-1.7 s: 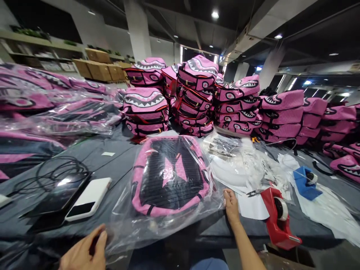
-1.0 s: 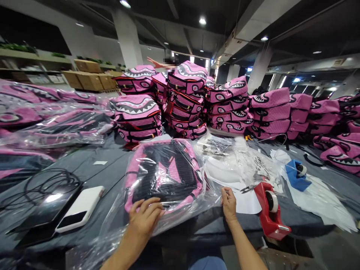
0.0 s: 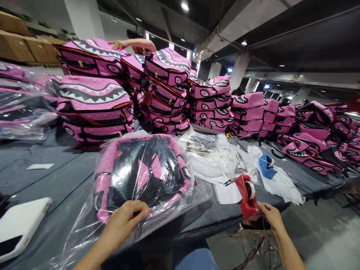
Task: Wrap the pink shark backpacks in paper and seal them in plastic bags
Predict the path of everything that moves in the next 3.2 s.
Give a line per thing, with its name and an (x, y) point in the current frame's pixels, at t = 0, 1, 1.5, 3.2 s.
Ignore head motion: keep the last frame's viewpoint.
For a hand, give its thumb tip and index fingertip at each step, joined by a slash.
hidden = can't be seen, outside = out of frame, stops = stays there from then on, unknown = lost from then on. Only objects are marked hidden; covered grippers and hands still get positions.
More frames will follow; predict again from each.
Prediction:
left hand: (152, 209)/(146, 220) (151, 208)/(145, 219) (152, 208)/(147, 218) (113, 224)/(112, 228)
right hand: (256, 201)/(255, 206) (164, 206)/(170, 202) (170, 223)/(163, 205) (232, 221)/(235, 228)

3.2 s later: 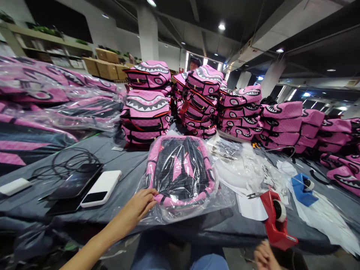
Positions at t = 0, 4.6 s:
pink shark backpack: (146, 106) (193, 167)
right hand: (256, 237)/(258, 248) (196, 220)/(201, 216)

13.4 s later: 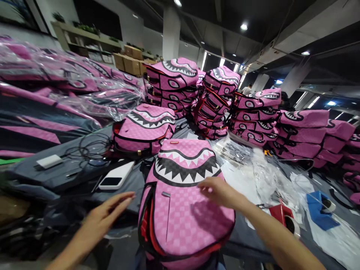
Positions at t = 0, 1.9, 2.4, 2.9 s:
pink shark backpack: (186, 197) (194, 186) (193, 193) (191, 175)
right hand: (203, 192)/(198, 191) (222, 234)/(221, 225) (235, 187)/(232, 192) (217, 231)/(220, 217)

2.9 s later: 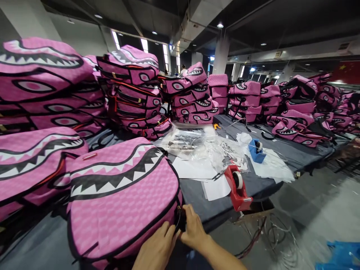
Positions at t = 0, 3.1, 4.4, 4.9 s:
pink shark backpack: (124, 197) (118, 202) stops
sheet of white wrapping paper: hidden outside (161, 257) (163, 245)
left hand: (169, 235)/(174, 235) outside/(138, 266) (146, 264)/(153, 256) unknown
right hand: (181, 227)/(179, 213) (171, 247)/(169, 249) (192, 222)/(192, 226) (176, 206)/(182, 204)

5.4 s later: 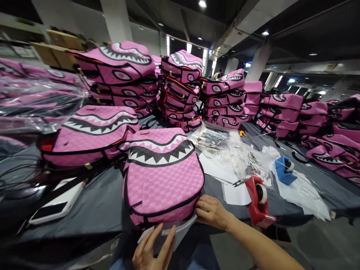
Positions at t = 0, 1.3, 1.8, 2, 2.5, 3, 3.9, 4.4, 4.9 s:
pink shark backpack: (163, 174) (154, 161) (156, 168) (155, 168) (156, 172) (159, 172) (158, 174) stops
sheet of white wrapping paper: (174, 233) (157, 205) (164, 199) (161, 205) (165, 211) (167, 221) (169, 228) stops
right hand: (193, 218)/(194, 214) (175, 197)/(179, 186) (183, 194)/(184, 191) (175, 217)/(181, 196) (190, 191)/(186, 199) (181, 208)/(181, 212) (182, 215)/(181, 213) (179, 216)/(183, 216) (180, 213)/(182, 216)

